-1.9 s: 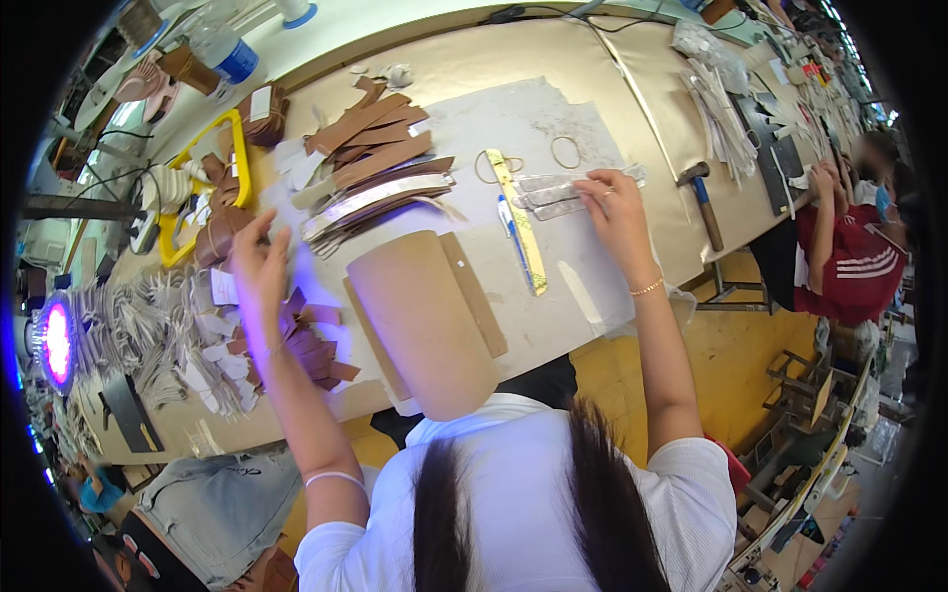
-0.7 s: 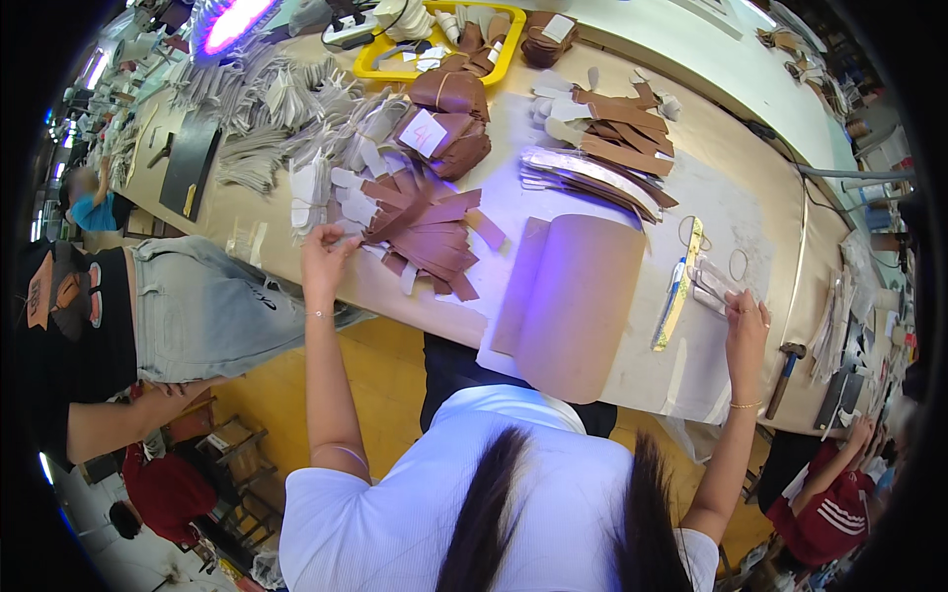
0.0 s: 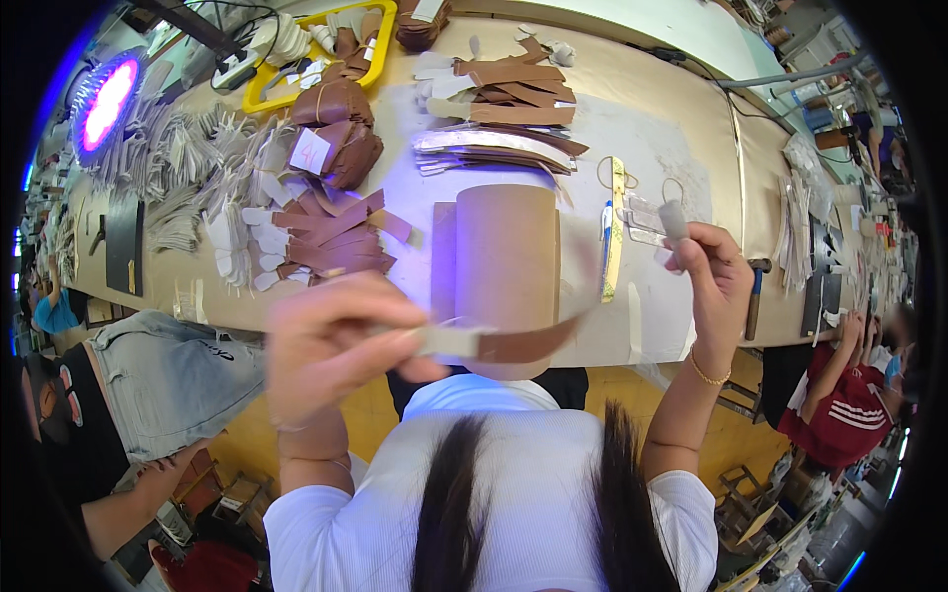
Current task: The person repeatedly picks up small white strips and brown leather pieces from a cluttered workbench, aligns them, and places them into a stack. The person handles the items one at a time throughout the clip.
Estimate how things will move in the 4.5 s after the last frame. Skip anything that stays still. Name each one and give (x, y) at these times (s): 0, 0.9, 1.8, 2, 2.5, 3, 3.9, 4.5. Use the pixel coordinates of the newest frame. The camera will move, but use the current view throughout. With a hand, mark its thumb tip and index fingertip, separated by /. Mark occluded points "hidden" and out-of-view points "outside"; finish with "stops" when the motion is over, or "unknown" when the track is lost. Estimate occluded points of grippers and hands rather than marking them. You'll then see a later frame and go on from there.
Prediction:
white backing strip: (673, 222) (498, 312) (502, 314) (504, 314) (507, 316) (502, 317) (494, 322) (489, 328)
brown leather strip: (515, 346) (504, 303) (508, 304) (510, 305) (513, 308) (508, 311) (496, 316) (487, 320)
left hand: (410, 336)/(419, 304) (461, 272)/(492, 295) (486, 310)/(493, 293) (486, 310)/(493, 294) (469, 305)/(476, 293) (464, 307)/(460, 290) (436, 297)/(419, 271) (427, 306)/(410, 272)
right hand: (682, 242)/(679, 230) (518, 311)/(529, 318) (519, 313)/(530, 320) (519, 312)/(530, 319) (528, 319)/(537, 318) (526, 317)/(541, 318) (546, 315)/(552, 322) (540, 309)/(534, 312)

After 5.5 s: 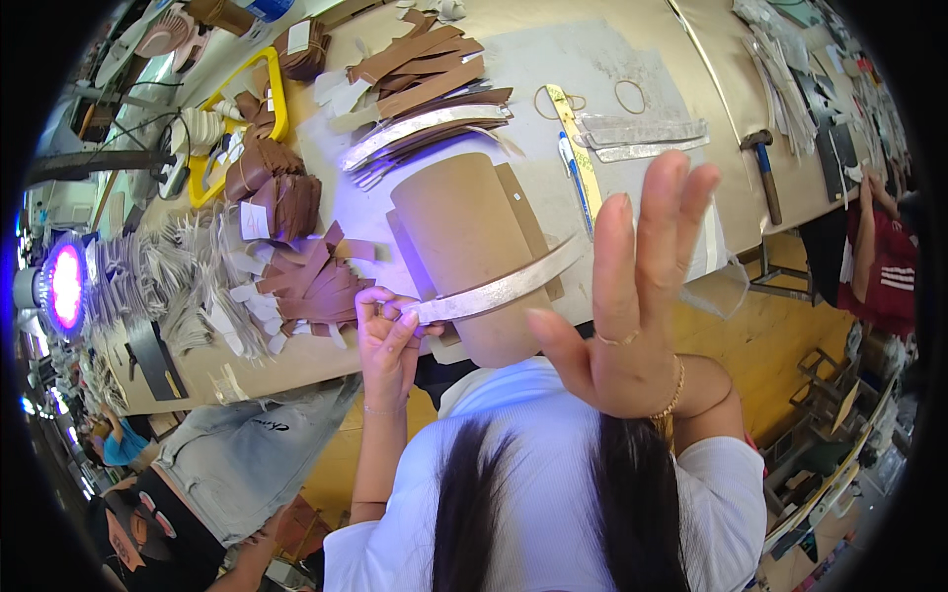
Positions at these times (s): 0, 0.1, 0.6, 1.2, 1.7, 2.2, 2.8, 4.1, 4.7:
white backing strip: (496, 293) (441, 306) (482, 302) (495, 294) (419, 113) (425, 120) stops
brown leather strip: (495, 287) (493, 288) (481, 295) (495, 286) (421, 118) (426, 124) stops
white backing strip: hidden hidden hidden (637, 121) (637, 121) (637, 121) (604, 138) (639, 125) (391, 339)
brown leather strip: hidden hidden hidden hidden hidden hidden (321, 288) (514, 291) (478, 287)
left hand: (414, 314)/(389, 292) (413, 315)/(388, 291) (427, 306)/(397, 281) (408, 301)/(382, 279) (348, 149)/(339, 139) (261, 283)/(251, 274) (277, 306)/(262, 304) (446, 295)/(449, 282) (433, 285)/(455, 283)
right hand: (503, 330)/(538, 219) (478, 375)/(461, 281) (538, 349)/(523, 253) (589, 278)/(618, 191) (620, 135)/(629, 92) (637, 144)/(631, 127) (650, 151)/(648, 146) (696, 138)/(692, 135) (496, 294)/(509, 289)

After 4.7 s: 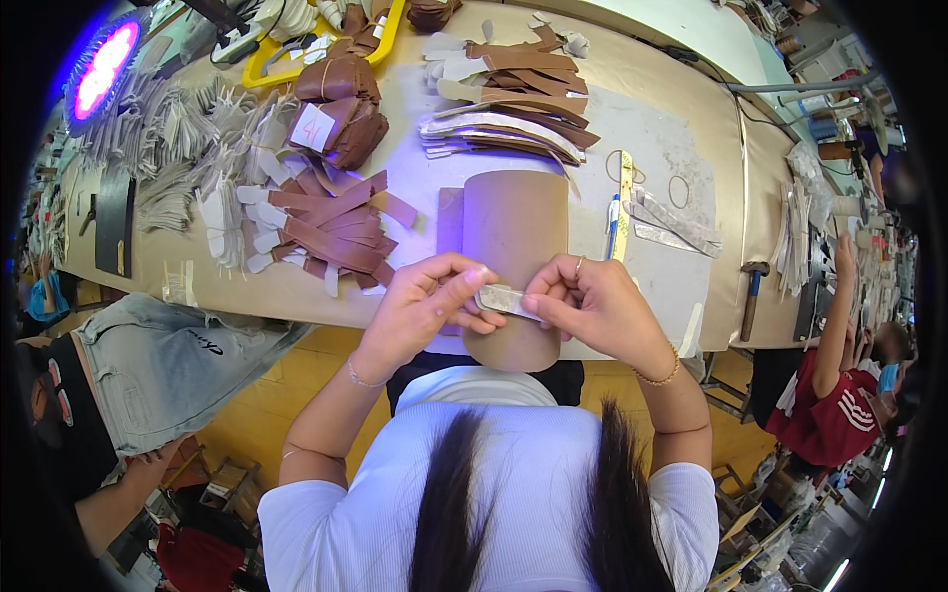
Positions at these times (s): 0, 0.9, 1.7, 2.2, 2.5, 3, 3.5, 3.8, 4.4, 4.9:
white backing strip: (510, 302) (522, 295) (537, 292) (550, 299) (545, 301) (542, 302) (543, 301) (533, 300) (540, 299) (584, 268)
brown leather strip: (514, 292) (522, 295) (520, 296) (518, 298) (511, 299) (506, 300) (507, 301) (512, 312) (504, 315) (539, 282)
left hand: (477, 272)/(490, 279) (474, 297)/(469, 272) (462, 296)/(443, 263) (433, 289)/(414, 260) (439, 288)/(420, 260) (442, 291)/(424, 259) (448, 289)/(431, 259) (448, 290)/(430, 259) (455, 289)/(433, 257) (484, 241)/(493, 219)
right hand: (529, 304)/(538, 303) (545, 310)/(548, 289) (544, 310)/(562, 283) (576, 301)/(582, 270) (560, 298)/(568, 263) (559, 287)/(560, 260) (563, 299)/(555, 287) (572, 321)/(589, 255) (548, 366)/(552, 283) (679, 288)/(662, 242)

